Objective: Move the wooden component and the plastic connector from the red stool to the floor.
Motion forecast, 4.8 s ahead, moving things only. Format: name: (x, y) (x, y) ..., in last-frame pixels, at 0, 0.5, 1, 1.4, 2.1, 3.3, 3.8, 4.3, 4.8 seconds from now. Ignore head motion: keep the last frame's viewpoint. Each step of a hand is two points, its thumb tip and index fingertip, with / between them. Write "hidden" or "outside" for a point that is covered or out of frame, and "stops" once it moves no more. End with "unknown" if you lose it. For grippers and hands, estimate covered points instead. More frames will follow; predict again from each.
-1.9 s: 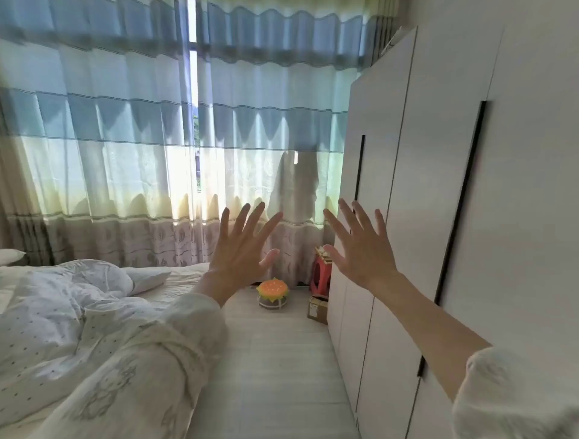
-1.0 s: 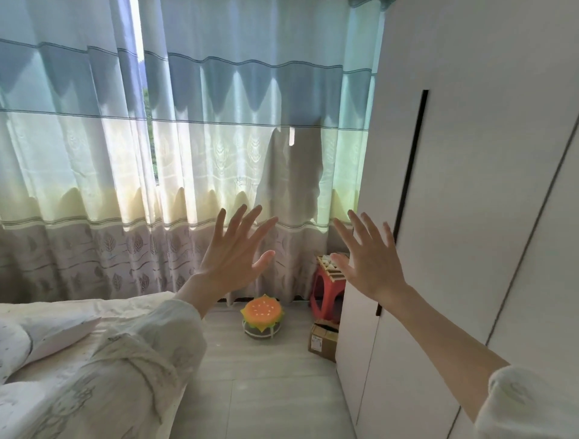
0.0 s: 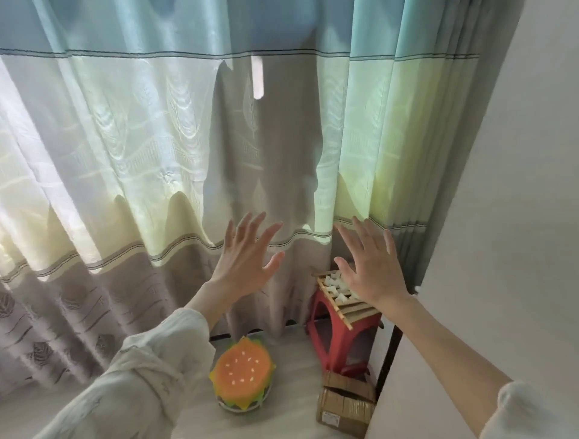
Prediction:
slatted wooden panel: (346, 297) (346, 297) (346, 297) (347, 288) (346, 300) (328, 292) (316, 289) (313, 306) (310, 351)
slatted wooden panel: hidden hidden hidden (350, 280) (351, 293) (334, 287) (319, 285) (313, 303) (306, 348)
slatted wooden panel: hidden hidden hidden (354, 283) (355, 296) (338, 291) (322, 290) (312, 309) (301, 352)
bundle of wooden sticks: hidden (356, 263) (356, 263) (360, 266) (364, 278) (350, 276) (338, 277) (334, 303) (322, 363)
small teal mallet: hidden hidden (357, 250) (362, 263) (366, 274) (352, 271) (341, 273) (339, 298) (331, 362)
bunch of white plastic connectors: (338, 288) (338, 288) (338, 288) (341, 288) (341, 300) (319, 289) (305, 284) (304, 297) (309, 337)
white plastic three-way connector: hidden hidden (332, 250) (335, 267) (335, 277) (320, 266) (310, 262) (315, 276) (332, 322)
left hand: (284, 251)/(280, 220) (313, 242)/(310, 228) (323, 263)/(319, 260) (319, 274)/(318, 281) (318, 281)/(329, 285) (301, 268)/(309, 277) (289, 261)/(297, 270) (293, 268)/(297, 279) (316, 299)/(313, 313)
right hand: (335, 255)/(339, 221) (345, 239)/(349, 225) (365, 259)/(369, 251) (379, 266)/(384, 270) (384, 280)/(386, 285) (365, 274)/(369, 287) (351, 280)/(359, 293) (348, 314)/(351, 327) (333, 390)/(329, 408)

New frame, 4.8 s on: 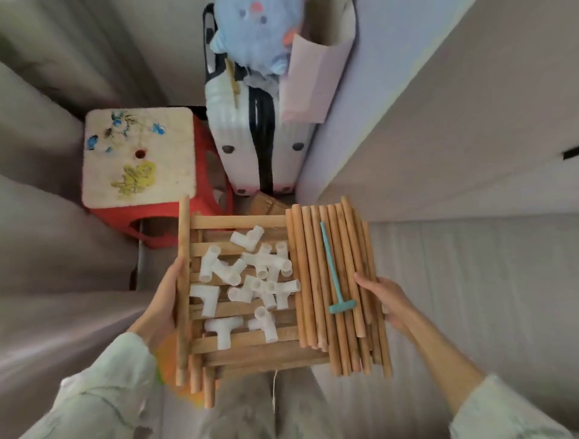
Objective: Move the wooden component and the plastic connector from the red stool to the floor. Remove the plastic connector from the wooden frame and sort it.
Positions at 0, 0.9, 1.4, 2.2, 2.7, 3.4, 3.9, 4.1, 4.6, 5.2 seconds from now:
slatted wooden panel: (270, 285) (376, 315) (349, 307) (349, 309) (360, 318) (375, 332) stops
slatted wooden panel: (280, 299) (370, 325) (344, 313) (343, 315) (354, 323) (369, 336) stops
slatted wooden panel: (290, 312) (367, 335) (339, 320) (338, 320) (348, 328) (362, 341) (367, 340) stops
bundle of wooden sticks: (326, 282) (399, 348) (356, 334) (352, 336) (363, 344) (378, 355) stops
small teal mallet: (332, 269) (410, 348) (364, 335) (359, 338) (371, 346) (384, 360) stops
bunch of white plastic connectors: (246, 282) (368, 302) (344, 296) (344, 300) (356, 308) (372, 321) (375, 322) stops
white plastic three-way connector: (248, 238) (390, 287) (364, 291) (368, 296) (379, 305) (394, 319) stops
left hand: (185, 255)/(211, 268) (372, 264)/(368, 278) (353, 271)/(349, 281) (346, 276)/(343, 277) (354, 287)/(356, 291) (347, 308)/(361, 296) (352, 321)/(382, 324) (355, 325)/(378, 325) (358, 322)/(382, 327) (364, 318)/(380, 322)
right hand: (353, 273)/(355, 279) (410, 361)/(403, 368) (370, 348)/(360, 352) (358, 349)/(352, 357) (357, 350)/(363, 365) (349, 350)/(365, 360) (361, 326)/(389, 326) (360, 327)/(383, 324) (359, 327)/(379, 328) (364, 331)/(375, 328)

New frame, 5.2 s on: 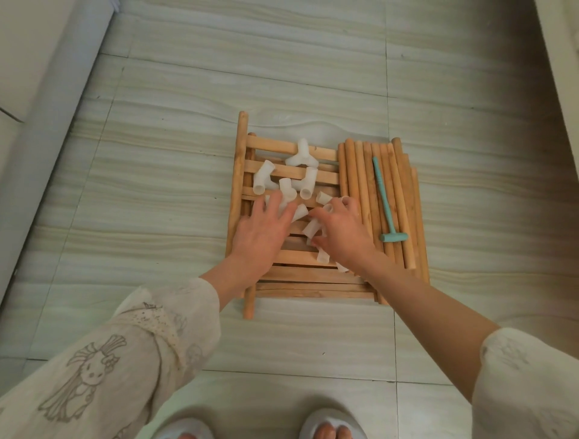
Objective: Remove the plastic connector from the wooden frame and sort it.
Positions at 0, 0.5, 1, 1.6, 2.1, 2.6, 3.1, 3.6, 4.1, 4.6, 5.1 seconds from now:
bunch of white plastic connectors: (303, 213) (278, 208) (142, 244) (129, 220) (129, 220) (129, 220) (129, 220) (129, 220) (144, 218) (119, 221) (119, 221)
white plastic three-way connector: (302, 155) (302, 155) (302, 155) (302, 155) (302, 155) (302, 155) (302, 155) (302, 155) (302, 155) (299, 155) (214, 178)
left hand: (282, 228)/(294, 193) (236, 193)/(226, 176) (85, 245)/(89, 242) (221, 240)/(219, 209) (276, 251)/(290, 241) (292, 200)/(289, 171) (284, 204)/(288, 176) (247, 194)/(236, 161) (133, 217)/(115, 175) (257, 229)/(246, 188) (195, 225)/(199, 207)
right hand: (312, 236)/(308, 207) (300, 218)/(294, 198) (128, 231)/(149, 217) (272, 226)/(277, 203) (321, 225)/(317, 204) (295, 194)/(306, 158) (302, 201)/(309, 174) (271, 188)/(282, 159) (183, 198)/(200, 192) (292, 164)/(300, 135) (210, 176)/(208, 152)

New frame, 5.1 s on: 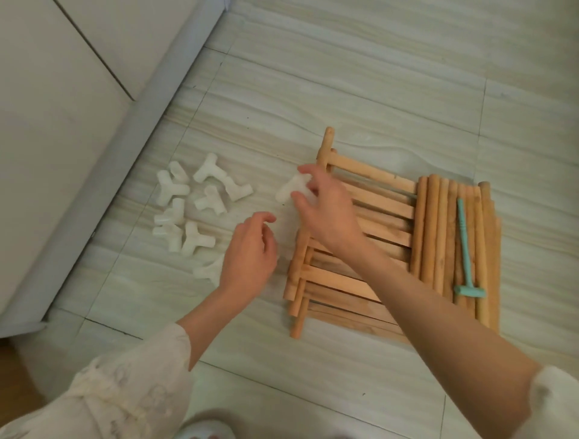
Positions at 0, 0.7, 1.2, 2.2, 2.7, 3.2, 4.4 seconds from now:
small teal mallet: (465, 247) (465, 247) (465, 247) (467, 232) (367, 253) (125, 274) (121, 277)
bunch of white plastic connectors: (194, 208) (189, 198) (183, 194) stops
white plastic three-way connector: (295, 188) (259, 215) (259, 224) hidden hidden hidden hidden
left hand: (267, 231)/(274, 214) (217, 222)/(230, 196) (239, 270)/(260, 231) (312, 261)/(328, 231) (344, 273)/(355, 236) (122, 300)/(120, 299) (417, 258)/(409, 233)
right hand: (296, 188)/(298, 163) (254, 218)/(264, 203) (291, 193)/(292, 199) (447, 257)/(447, 244) (390, 272)/(389, 265) (311, 288)/(318, 247) (472, 277)/(495, 272)

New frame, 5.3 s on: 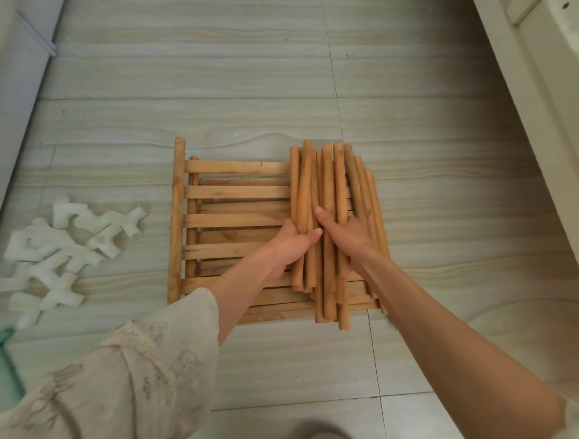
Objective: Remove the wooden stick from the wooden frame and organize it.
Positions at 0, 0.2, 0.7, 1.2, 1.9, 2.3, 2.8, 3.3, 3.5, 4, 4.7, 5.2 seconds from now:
bundle of wooden sticks: (321, 228) (309, 223) (69, 213) outside (29, 298) outside outside (4, 320) (10, 310) (50, 298) (96, 330) (87, 324)
left hand: (319, 228)/(299, 219) (308, 237)/(296, 218) (108, 271)/(95, 249) outside (57, 359)/(55, 317) outside outside (46, 350)/(32, 326) (39, 349)/(39, 316) (57, 319)/(40, 277) (86, 317)/(95, 297) (84, 302)/(45, 287)
right hand: (316, 207)/(326, 214) (307, 210)/(308, 209) (83, 277)/(113, 220) outside (39, 369)/(38, 295) outside outside outside outside/(3, 307) outside/(30, 286) (94, 296)/(96, 307) (97, 303)/(101, 302)

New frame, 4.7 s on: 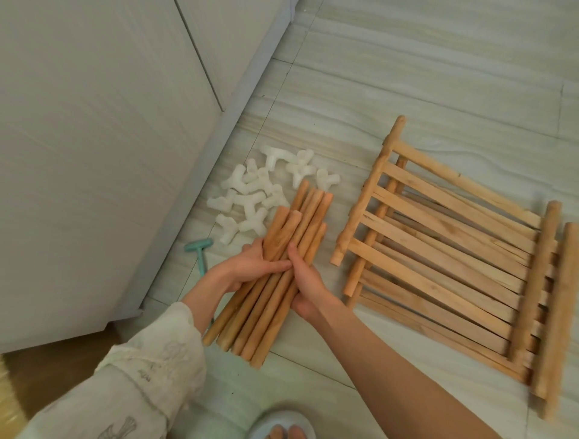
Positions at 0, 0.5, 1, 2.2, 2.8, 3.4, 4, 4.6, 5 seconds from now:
slatted wooden panel: (450, 231) (450, 231) (450, 231) (455, 212) (508, 136) outside (496, 312) (489, 325) (474, 273)
slatted wooden panel: (461, 250) (461, 250) (461, 250) (481, 234) (531, 162) stops
slatted wooden panel: (460, 270) (460, 270) (460, 270) (478, 255) (544, 187) stops
bundle of wooden sticks: (273, 272) (262, 262) (270, 262) (267, 257) stops
left hand: (298, 262)/(273, 242) (275, 245)/(241, 218) (268, 257)/(252, 226) (370, 223)/(365, 194) (442, 169)/(447, 153) (459, 280)/(465, 252) (414, 371)/(407, 333) (430, 424)/(411, 397) (389, 314)/(388, 301)
right hand: (286, 243)/(274, 251) (285, 250)/(277, 249) (299, 263)/(311, 246) (458, 348)/(472, 292) (550, 202)/(525, 214) outside (508, 395)/(505, 394) (521, 411)/(518, 414) (512, 348)/(480, 345)

